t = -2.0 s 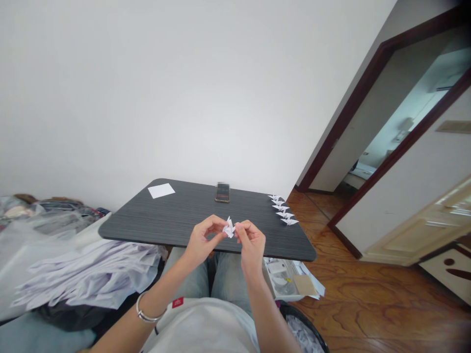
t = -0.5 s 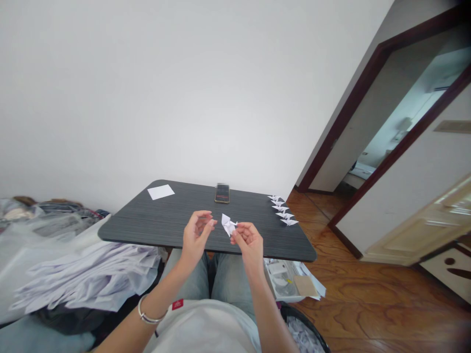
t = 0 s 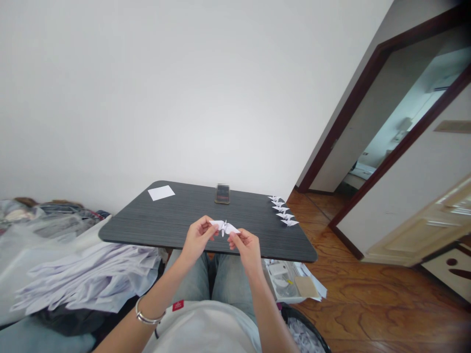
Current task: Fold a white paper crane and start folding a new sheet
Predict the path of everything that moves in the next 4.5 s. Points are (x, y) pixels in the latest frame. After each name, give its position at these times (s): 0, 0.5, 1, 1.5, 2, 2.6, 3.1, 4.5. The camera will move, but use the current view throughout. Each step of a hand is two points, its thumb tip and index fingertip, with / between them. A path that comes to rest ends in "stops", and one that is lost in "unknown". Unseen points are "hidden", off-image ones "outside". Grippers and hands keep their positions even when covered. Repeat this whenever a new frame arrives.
white paper crane: (224, 227) (226, 231) (226, 230) (221, 232) (222, 246) (229, 240) (228, 239) (236, 235)
left hand: (220, 225)/(217, 230) (220, 225)/(217, 234) (220, 223)/(216, 233) (218, 228)/(217, 233) (225, 237)/(225, 245) (226, 246)/(226, 242) (222, 240)/(220, 241) (210, 224)/(213, 225)
right hand: (231, 232)/(229, 234) (235, 229)/(235, 239) (236, 230)/(236, 239) (239, 228)/(233, 231) (228, 234)/(225, 236) (234, 230)/(233, 237) (235, 231)/(231, 233) (246, 230)/(245, 228)

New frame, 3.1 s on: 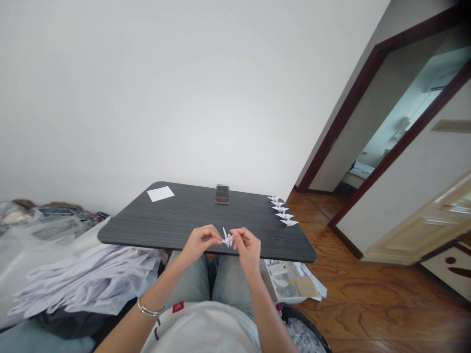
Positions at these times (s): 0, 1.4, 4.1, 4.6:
white paper crane: (228, 240) (236, 235) hidden hidden
left hand: (222, 241)/(221, 242) (210, 225)/(213, 225) (202, 220)/(202, 219) (201, 220)/(202, 219)
right hand: (235, 231)/(231, 234) (247, 230)/(245, 228) unknown

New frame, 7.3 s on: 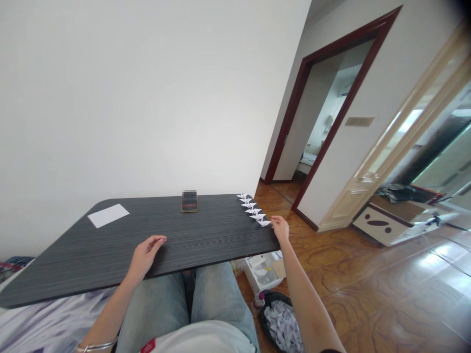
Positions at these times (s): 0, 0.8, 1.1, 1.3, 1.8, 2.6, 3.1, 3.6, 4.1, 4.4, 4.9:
white square paper sheet: (108, 215) (108, 215) (108, 215) (108, 215) (108, 215) (108, 215) (108, 215) (116, 219) (169, 233) (189, 240) (188, 242)
left hand: (164, 240)/(166, 239) (164, 240)/(166, 239) (164, 240)/(166, 239) (164, 240)/(166, 239) (164, 241)/(167, 238) (174, 248)/(171, 235) (139, 234)/(126, 226) (118, 231)/(112, 225) (157, 252)/(159, 239) (176, 254)/(177, 241) (177, 252)/(178, 244)
right hand: (273, 220)/(271, 217) (274, 219)/(271, 218) (277, 218)/(275, 217) (285, 219)/(282, 216) (230, 240)/(226, 235) (190, 242)/(195, 228) unknown

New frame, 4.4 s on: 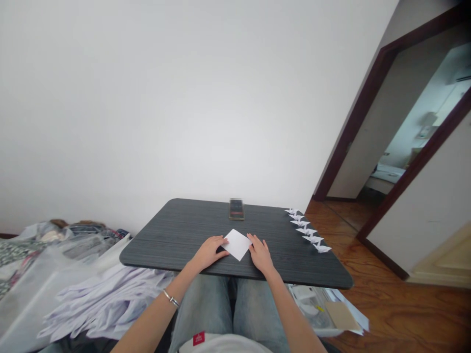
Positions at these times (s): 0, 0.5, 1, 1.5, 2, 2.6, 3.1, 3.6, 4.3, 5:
white square paper sheet: (237, 244) (236, 245) (235, 246) (234, 244) (236, 248) (237, 246) (237, 244) (240, 243) (237, 254) (237, 256)
left hand: (228, 254)/(229, 243) (229, 253)/(229, 246) (231, 256)/(230, 236) (227, 250)/(231, 237) (225, 248)/(230, 237) (226, 258)/(232, 239) (227, 250)/(230, 246) (231, 251)/(226, 254) (238, 273)/(243, 247) (237, 250)/(237, 253)
right hand: (252, 247)/(247, 235) (243, 252)/(244, 238) (242, 255)/(243, 238) (252, 241)/(250, 233) (249, 251)/(243, 245) (249, 251)/(245, 244) (248, 253)/(248, 250) (255, 245)/(255, 253) (252, 257)/(252, 264) (255, 253)/(255, 257)

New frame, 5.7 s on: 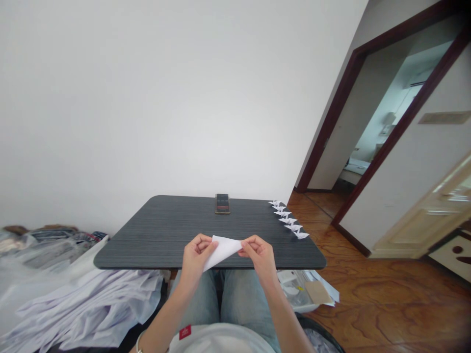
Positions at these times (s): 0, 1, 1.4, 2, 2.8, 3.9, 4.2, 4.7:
left hand: (219, 243)/(213, 242) (218, 244)/(214, 236) (224, 250)/(220, 241) (222, 250)/(216, 258) (221, 249)/(217, 254) (222, 250)/(221, 246) stops

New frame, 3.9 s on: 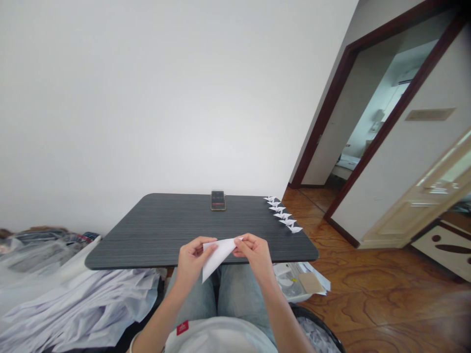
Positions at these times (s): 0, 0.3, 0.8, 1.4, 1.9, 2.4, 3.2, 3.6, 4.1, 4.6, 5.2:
white square paper sheet: (219, 254) (219, 253) (218, 253) (216, 254) (216, 253) (220, 255) (219, 237) (223, 234) (218, 255) (221, 242) (227, 253)
left hand: (217, 246)/(216, 243) (217, 247)/(217, 243) (215, 247)/(215, 243) (214, 247)/(214, 243) (213, 246)/(213, 243) (217, 247)/(217, 244) (217, 243)/(210, 225) (198, 232)/(204, 225) (214, 251)/(213, 248) (215, 242)/(211, 244) (222, 249)/(223, 240)
right hand: (235, 239)/(234, 243) (235, 239)/(234, 242) (238, 236)/(236, 242) (242, 234)/(240, 240) (246, 232)/(243, 240) (241, 233)/(239, 239) (237, 238)/(237, 244) (239, 237)/(241, 246) (225, 255)/(226, 261) (230, 243)/(224, 252) (233, 241)/(232, 240)

